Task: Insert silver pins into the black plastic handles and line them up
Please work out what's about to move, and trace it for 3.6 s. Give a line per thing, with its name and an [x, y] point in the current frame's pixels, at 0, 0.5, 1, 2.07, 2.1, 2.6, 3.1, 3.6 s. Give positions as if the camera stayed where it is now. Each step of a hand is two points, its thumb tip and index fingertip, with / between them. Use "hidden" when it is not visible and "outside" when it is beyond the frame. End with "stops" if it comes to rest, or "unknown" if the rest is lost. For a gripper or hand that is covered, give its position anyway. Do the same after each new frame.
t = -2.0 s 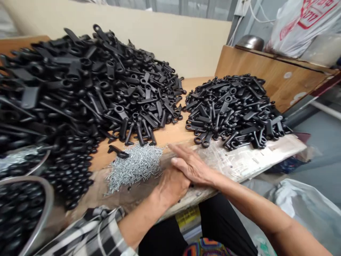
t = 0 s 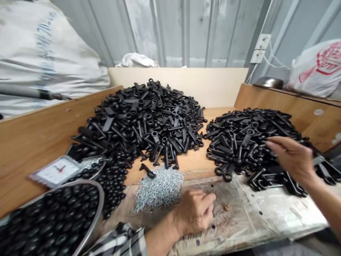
black plastic handle: hidden hidden [195, 137] [213, 206] [215, 213] [205, 200] [196, 188] [189, 179]
left hand: [211, 207]/[217, 202] [202, 207]/[209, 201] [199, 202]/[205, 197] [216, 230]/[228, 225] [217, 239]/[231, 234] unknown
right hand: [270, 144]/[269, 141] [195, 142]/[196, 141] [192, 139]/[193, 138] [194, 162]/[194, 163] [189, 166]/[189, 166] [133, 187]/[131, 191] [134, 185]/[131, 185] [207, 167]/[207, 169]

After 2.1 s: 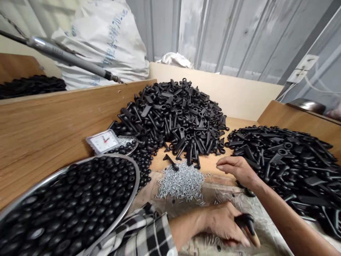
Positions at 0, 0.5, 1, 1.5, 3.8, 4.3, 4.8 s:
black plastic handle: [246, 222] [234, 205] [225, 191] [217, 180] [221, 177] [222, 175] [214, 175]
right hand: [218, 167]/[216, 168] [160, 173]/[158, 176] [163, 171]/[159, 171] [239, 174]/[236, 176] unknown

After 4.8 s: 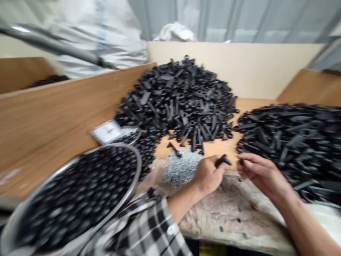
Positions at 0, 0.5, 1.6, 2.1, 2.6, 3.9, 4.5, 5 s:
black plastic handle: [222, 161] [224, 165] [237, 175] hidden hidden outside outside hidden
left hand: [227, 164]/[230, 166] [221, 166]/[226, 167] [228, 175]/[229, 172] [251, 197]/[247, 194] unknown
right hand: [246, 163]/[240, 158] [243, 166]/[235, 166] [241, 170]/[238, 173] [235, 190]/[227, 162] [238, 180]/[228, 161] outside outside outside

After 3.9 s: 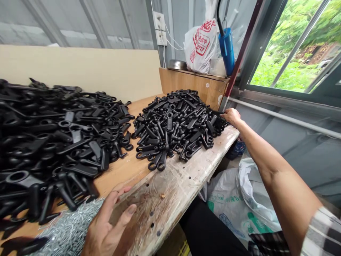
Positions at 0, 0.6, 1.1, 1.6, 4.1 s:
left hand: [132, 205]/[127, 190] [124, 207]/[122, 193] [110, 220]/[120, 216] [108, 232]/[118, 226] [94, 208]/[97, 204]
right hand: [221, 115]/[224, 116] [223, 116]/[225, 117] [193, 115]/[194, 111] [83, 211]/[88, 208] outside

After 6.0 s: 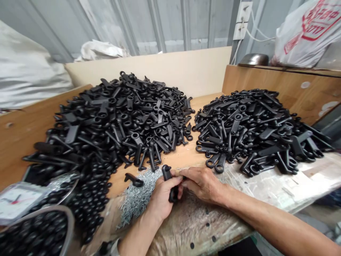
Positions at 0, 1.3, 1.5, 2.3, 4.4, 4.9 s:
black plastic handle: [170, 183] [177, 178] [179, 179] [247, 156] hidden hidden
left hand: [183, 177]/[180, 178] [177, 179]/[181, 178] [177, 179]/[179, 175] [200, 195]/[187, 169] unknown
right hand: [186, 183]/[175, 175] [184, 172]/[185, 182] [185, 174]/[187, 184] [257, 161]/[249, 159] unknown

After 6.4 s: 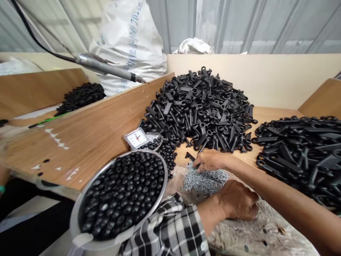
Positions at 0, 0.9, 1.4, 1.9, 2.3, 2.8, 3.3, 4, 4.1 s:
black plastic handle: [192, 159] [232, 167] [239, 170] [247, 174] [236, 168] [226, 176] [234, 176] stops
small black round cap: hidden hidden [175, 153] [239, 144] [251, 178] [254, 182] [268, 178] [261, 179] [260, 179]
left hand: [256, 207]/[251, 202] [244, 175]/[244, 178] [266, 224]/[258, 213] [245, 183]/[248, 180] [255, 180]/[251, 180] [254, 178]/[247, 174] [257, 181]/[252, 188] [247, 179]/[247, 181] [246, 178]/[245, 178]
right hand: [199, 172]/[194, 170] [241, 155]/[238, 155] [178, 157]/[178, 155] [235, 150]/[235, 145] [252, 182]/[248, 178] [259, 189]/[251, 180] [269, 182]/[261, 177] [265, 180]/[255, 177] [264, 179]/[255, 177]

